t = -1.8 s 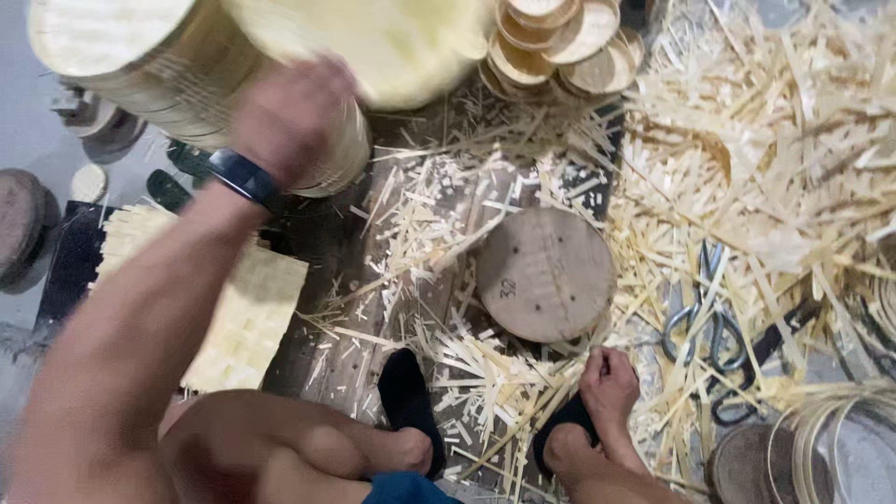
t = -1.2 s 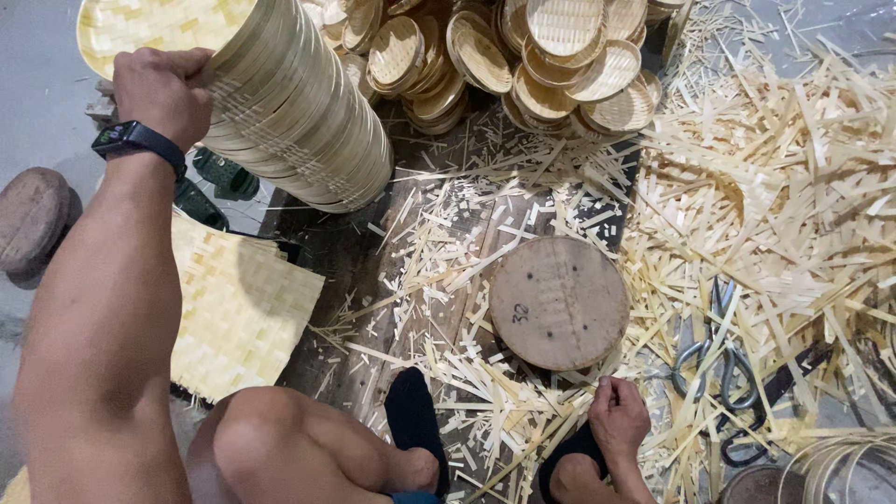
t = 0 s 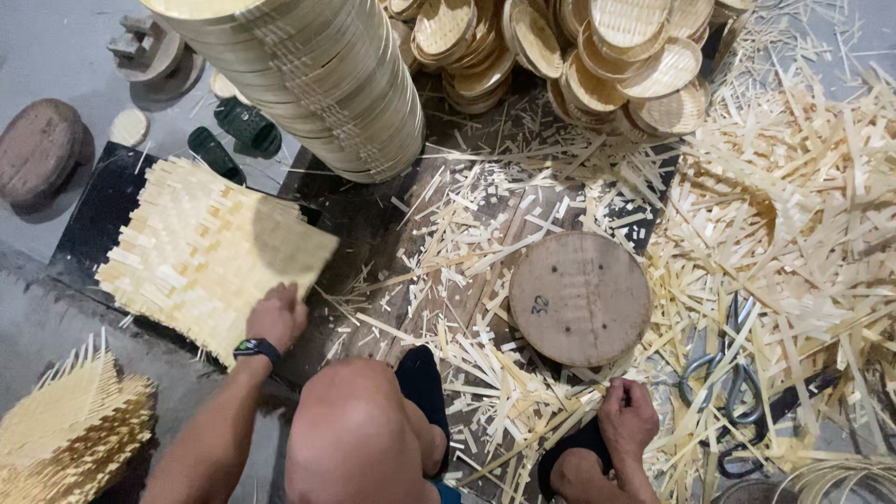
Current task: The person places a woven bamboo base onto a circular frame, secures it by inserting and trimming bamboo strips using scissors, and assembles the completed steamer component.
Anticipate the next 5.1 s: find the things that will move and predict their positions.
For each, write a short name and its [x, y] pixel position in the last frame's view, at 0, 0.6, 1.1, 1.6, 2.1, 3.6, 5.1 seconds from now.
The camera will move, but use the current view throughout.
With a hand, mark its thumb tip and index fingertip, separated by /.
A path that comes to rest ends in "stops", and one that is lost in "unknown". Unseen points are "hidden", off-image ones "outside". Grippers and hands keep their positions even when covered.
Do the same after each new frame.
woven bamboo mat: [214, 259] [590, 283] [593, 331] [597, 325] [599, 313] [609, 325] [609, 325]
thin bamboo hoop: hidden hidden hidden hidden hidden outside [622, 408]
left hand: [300, 301]/[295, 292] [530, 372]/[561, 348] [515, 309]/[500, 293] [527, 312]/[509, 272] [532, 391]/[567, 358] [672, 269]/[680, 270] [615, 297]/[585, 319]
right hand: [616, 382]/[618, 384] [689, 399]/[654, 384] [638, 386]/[642, 387] [639, 380]/[642, 381] [633, 380]/[639, 379] outside [771, 384]/[795, 458]

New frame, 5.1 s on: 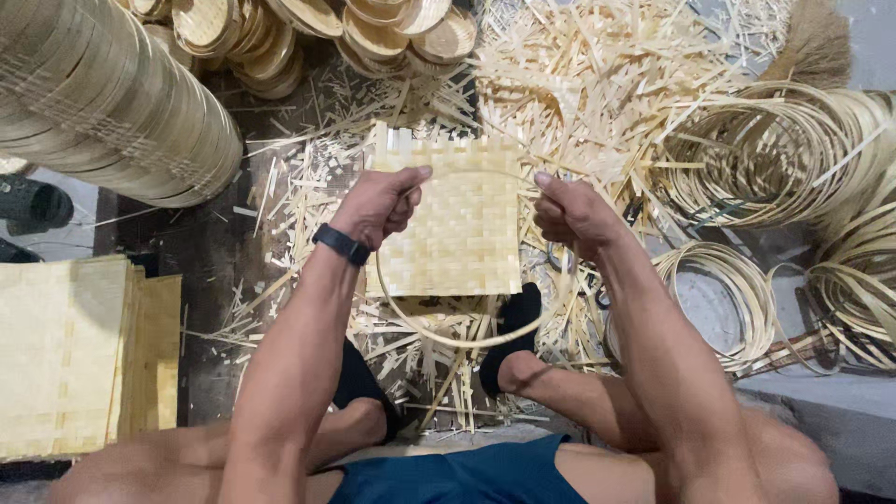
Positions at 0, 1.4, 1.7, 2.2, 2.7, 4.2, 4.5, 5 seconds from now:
woven bamboo mat: [448, 217] [448, 217] [448, 217] [448, 217] [448, 217] [448, 217] [448, 217] [439, 241]
thin bamboo hoop: [469, 249] [465, 222] [453, 214] [442, 243] [441, 242] [447, 236] [445, 242] [440, 255]
left hand: [425, 172]/[413, 200] [366, 189]/[370, 218] [354, 186]/[370, 204] [381, 244]/[374, 234] [379, 245]/[373, 239] [435, 182]/[435, 175] [433, 179]/[432, 175] [432, 188]/[425, 203]
right hand: [538, 176]/[569, 214] [547, 181]/[546, 212] [541, 186]/[527, 208] [500, 235]/[506, 229] [498, 235]/[505, 229] [411, 302]/[414, 259] [414, 292]/[414, 255] [449, 188]/[451, 193]

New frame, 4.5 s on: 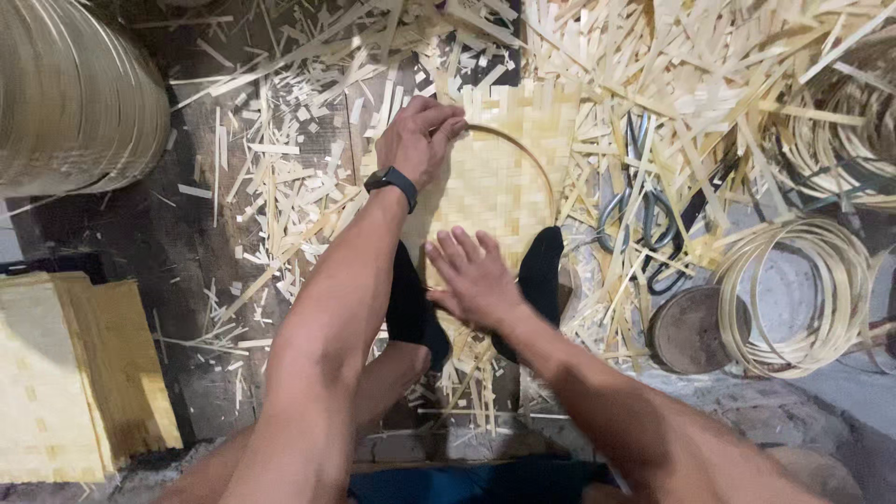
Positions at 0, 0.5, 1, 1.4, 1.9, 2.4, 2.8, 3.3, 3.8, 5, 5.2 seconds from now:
woven bamboo mat: [483, 193] [466, 221] [463, 222] [458, 224] [471, 212] [462, 220] [461, 222] [455, 228] [447, 219] [445, 234] [447, 238]
thin bamboo hoop: [473, 207] [464, 224] [462, 222] [458, 223] [470, 217] [462, 223] [461, 226] [455, 234] [442, 225] [441, 235] [444, 237]
round wooden mold marked 32: hidden hidden hidden hidden hidden hidden [461, 224] [454, 231] [445, 224] [444, 234] [447, 237]
large steel scissors: [637, 189] [637, 189] [637, 189] [637, 189] [637, 189] [637, 189] [637, 189] [637, 189] [621, 223] [549, 236] [539, 223]
left hand: [460, 117]/[458, 104] [457, 125]/[445, 142] [425, 135]/[416, 146] [373, 141]/[377, 136] [339, 218]/[341, 228] [344, 201]/[365, 208] [339, 199]/[374, 184] [517, 222]/[448, 182] [492, 220]/[405, 182] [493, 242]/[414, 189] [493, 252]/[420, 192]
right hand: [430, 290]/[428, 241] [485, 135]/[487, 139] [515, 136]/[510, 169] [539, 153]/[540, 161] [681, 295]/[688, 284] [545, 232]/[548, 233] [569, 215]/[544, 208] [620, 260]/[652, 252] [601, 251]/[604, 239] [540, 244]/[562, 224] [544, 241]/[563, 238]

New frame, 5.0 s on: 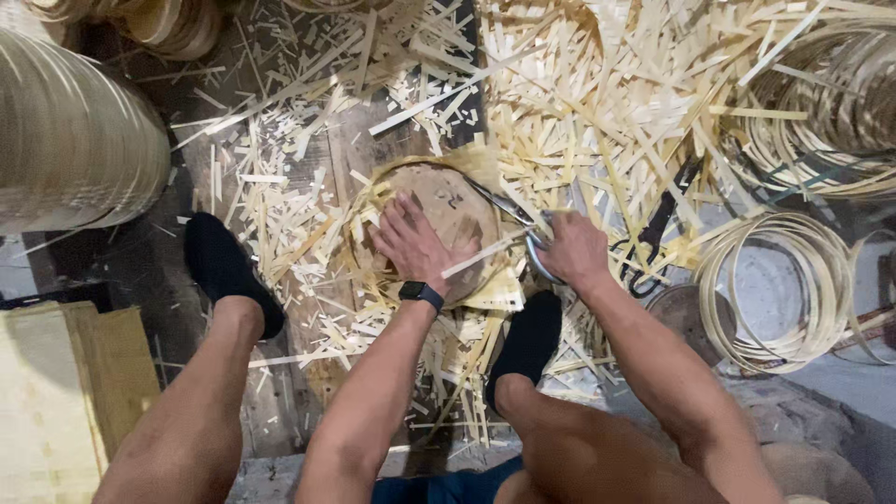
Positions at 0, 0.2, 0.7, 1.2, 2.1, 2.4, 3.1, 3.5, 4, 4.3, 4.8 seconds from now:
woven bamboo mat: [431, 231] [435, 235] [432, 242] [435, 241] [435, 249] [440, 254] [430, 250] stops
thin bamboo hoop: [428, 232] [432, 235] [432, 242] [435, 241] [435, 249] [441, 254] [432, 251] [431, 251] [428, 252] stops
round wooden mold marked 32: [431, 231] [435, 235] [433, 242] [436, 242] [436, 249] [442, 254] [432, 254] [431, 254] [428, 252] stops
large steel scissors: [532, 227] [524, 217] [535, 212] [534, 214] [535, 222] [511, 205] [544, 223] [542, 208] [540, 223] [492, 197] [505, 207]
left hand: [479, 237]/[400, 191] [480, 246]/[406, 194] [477, 274]/[428, 194] [486, 272]/[426, 216] [464, 297]/[457, 264] [482, 233]/[416, 219] [475, 278]/[441, 216] [465, 290]/[456, 225] [454, 292]/[470, 241] [448, 291]/[476, 246] [443, 295]/[473, 273]
right hand: [526, 237]/[547, 217] [533, 235]/[552, 233] [542, 219]/[559, 204] [549, 229]/[565, 207] [551, 205]/[559, 200] [545, 207]/[545, 198] [559, 210]/[560, 204] [557, 210]/[556, 203] [549, 221]/[558, 207] [531, 207]/[531, 194] [533, 207]/[536, 198]

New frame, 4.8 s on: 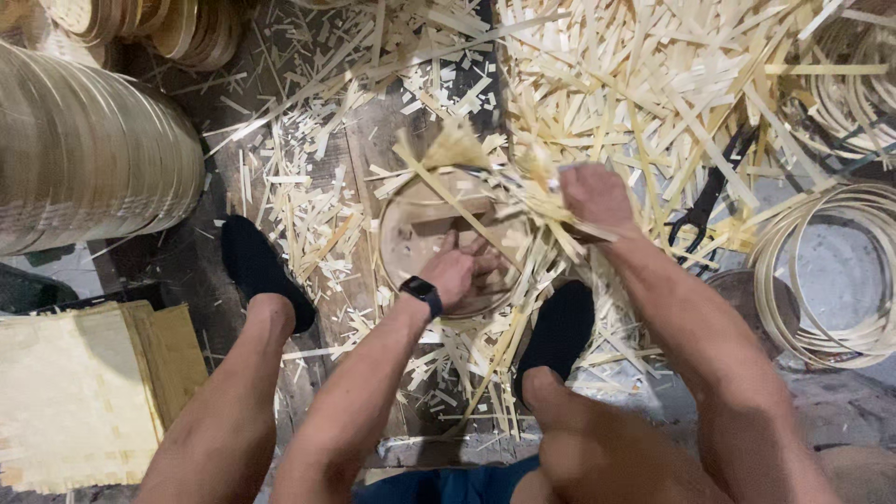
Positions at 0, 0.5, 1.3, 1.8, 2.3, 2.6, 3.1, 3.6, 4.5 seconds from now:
thin bamboo hoop: [454, 241] [457, 236] [464, 231] [460, 234] [460, 237] [443, 234] [462, 246] [465, 256] [465, 255]
round wooden mold marked 32: [454, 241] [457, 236] [464, 231] [460, 234] [460, 237] [443, 234] [462, 246] [465, 256] [465, 255]
large steel scissors: [539, 193] [546, 188] [549, 179] [548, 185] [670, 169] [631, 224] [559, 180] [624, 178] [634, 180]
left hand: [474, 285]/[505, 263] [476, 299]/[484, 291] [518, 240]/[465, 195] [510, 263]/[480, 201] [432, 287]/[465, 252] [479, 276]/[482, 249] [499, 287]/[503, 259] [456, 179]/[449, 171] [402, 225]/[394, 229]
right hand: [571, 191]/[574, 182] [584, 199]/[597, 198] [574, 173]/[593, 166] [556, 207]/[585, 169] [638, 172]/[640, 188] [617, 233]/[640, 251] [568, 213]/[597, 177] [623, 215]/[623, 225] [546, 250]/[544, 261]

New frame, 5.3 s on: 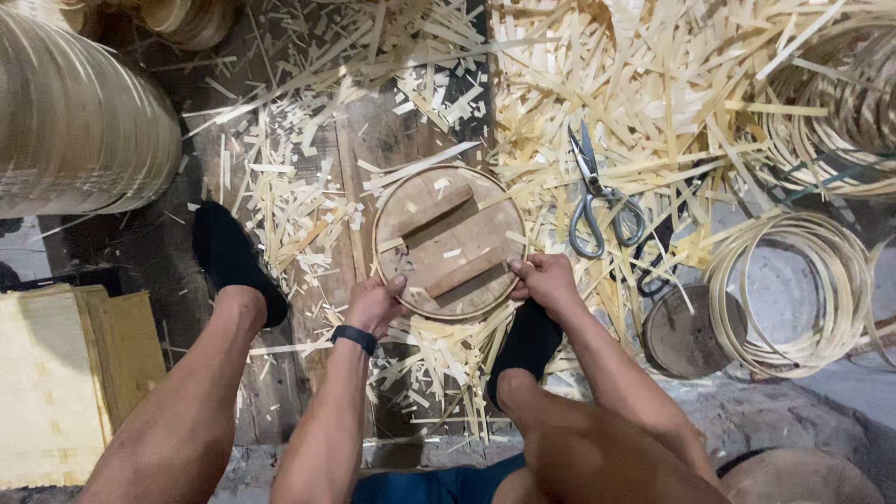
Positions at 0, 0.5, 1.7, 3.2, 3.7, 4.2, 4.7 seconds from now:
woven bamboo mat: hidden hidden [358, 174] outside outside outside outside
thin bamboo hoop: [449, 242] [453, 215] [358, 174] outside outside outside outside
round wooden mold marked 32: [449, 242] [455, 215] [539, 250] [423, 199] stops
left hand: [404, 277]/[405, 280] [435, 284]/[433, 290] [262, 156]/[293, 183] [184, 155]/[213, 105] outside outside outside
right hand: [512, 262]/[514, 274] [511, 252]/[510, 263] [579, 262]/[553, 232] [513, 258]/[520, 270] [506, 246]/[512, 255] [502, 239]/[507, 245] [502, 235]/[508, 243]

